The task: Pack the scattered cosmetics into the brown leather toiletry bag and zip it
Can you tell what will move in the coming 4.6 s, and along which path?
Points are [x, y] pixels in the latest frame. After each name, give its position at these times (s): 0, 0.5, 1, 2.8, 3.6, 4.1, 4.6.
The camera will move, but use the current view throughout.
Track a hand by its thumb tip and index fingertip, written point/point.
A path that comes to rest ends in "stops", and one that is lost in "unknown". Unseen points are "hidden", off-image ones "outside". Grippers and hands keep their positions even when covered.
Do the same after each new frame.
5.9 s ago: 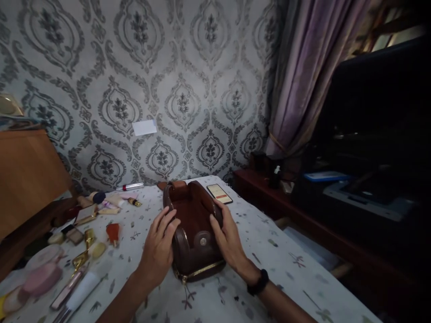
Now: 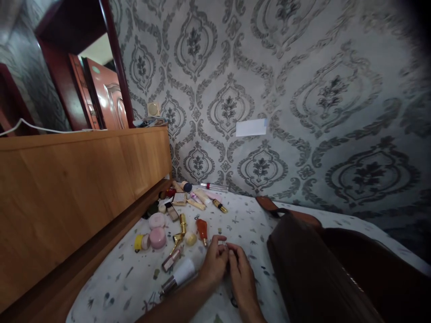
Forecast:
square gold compact with black round center: [180, 199] [180, 199] [180, 199] [180, 199] [182, 198] [190, 193] [217, 237]
left hand: [228, 249]/[226, 239] [207, 207]/[208, 192] [210, 206]/[209, 197] [219, 192]/[217, 187] [185, 199]/[185, 194] [193, 200]/[193, 185] [209, 247]/[216, 218]

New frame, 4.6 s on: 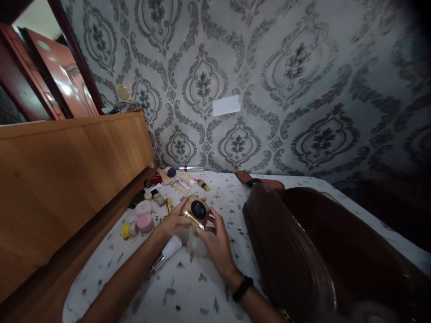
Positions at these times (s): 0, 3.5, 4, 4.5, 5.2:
square gold compact with black round center: [197, 212] hidden hidden hidden [290, 220]
left hand: [191, 221]/[197, 195] [296, 280]/[311, 255] stops

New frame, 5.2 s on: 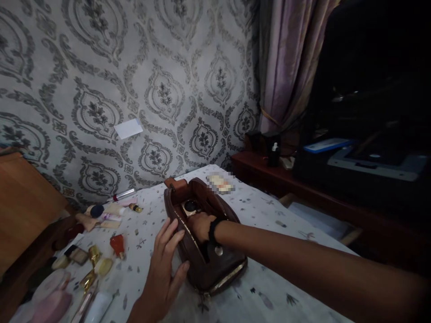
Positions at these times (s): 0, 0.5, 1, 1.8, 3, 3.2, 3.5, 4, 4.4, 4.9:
dark serum bottle with gold label and cap: [136, 207] [136, 207] [136, 207] [136, 207] [133, 210] [132, 219] [132, 220] [140, 271] [133, 282] [129, 285]
left hand: [182, 257]/[183, 232] [178, 267]/[170, 235] [156, 271]/[161, 259] [153, 267]/[163, 257] [137, 212]/[138, 211] [129, 213]/[130, 214] [129, 214]/[130, 214] [144, 253]/[150, 254] [142, 252]/[133, 272] [138, 255]/[137, 269]
right hand: [185, 236]/[186, 229] [181, 219]/[175, 223] [140, 282]/[126, 279] [159, 270]/[151, 261] [160, 267]/[154, 264] [158, 269]/[153, 264] [158, 264]/[157, 255] [144, 277]/[147, 281] [144, 284]/[148, 288] [142, 284]/[147, 284]

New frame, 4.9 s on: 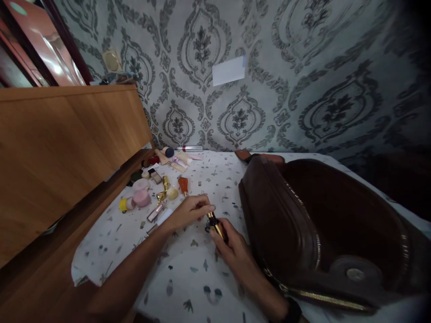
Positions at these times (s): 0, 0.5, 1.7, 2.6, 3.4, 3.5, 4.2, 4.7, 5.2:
dark serum bottle with gold label and cap: [217, 227] [217, 225] [221, 227] [221, 227] [225, 229] [225, 228] [230, 227] [229, 231] [222, 224]
left hand: [216, 205]/[207, 214] [215, 205]/[210, 212] [214, 210]/[213, 212] [214, 209]/[215, 210] [214, 212]/[211, 213] [213, 213]/[216, 206] [215, 213]/[216, 207] [215, 209]/[214, 212] [211, 200]/[207, 207]
right hand: [211, 228]/[211, 231] [210, 229]/[212, 232] [211, 230]/[213, 231] [212, 229]/[213, 232] [212, 230]/[212, 232] [212, 229]/[211, 231] [213, 228]/[213, 231] [219, 223]/[212, 232] [224, 220]/[213, 227]

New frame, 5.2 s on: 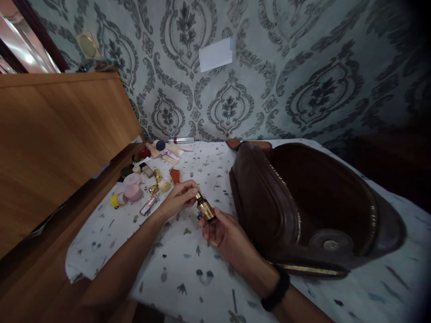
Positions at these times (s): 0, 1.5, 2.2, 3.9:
dark serum bottle with gold label and cap: [205, 208] [203, 207] [203, 206] [399, 193]
left hand: [200, 189]/[197, 196] [197, 189]/[203, 190] [197, 187]/[202, 190] [214, 207]/[217, 209]
right hand: [212, 207]/[203, 214] [210, 208]/[205, 214] [214, 206]/[206, 208] [418, 190]/[383, 181]

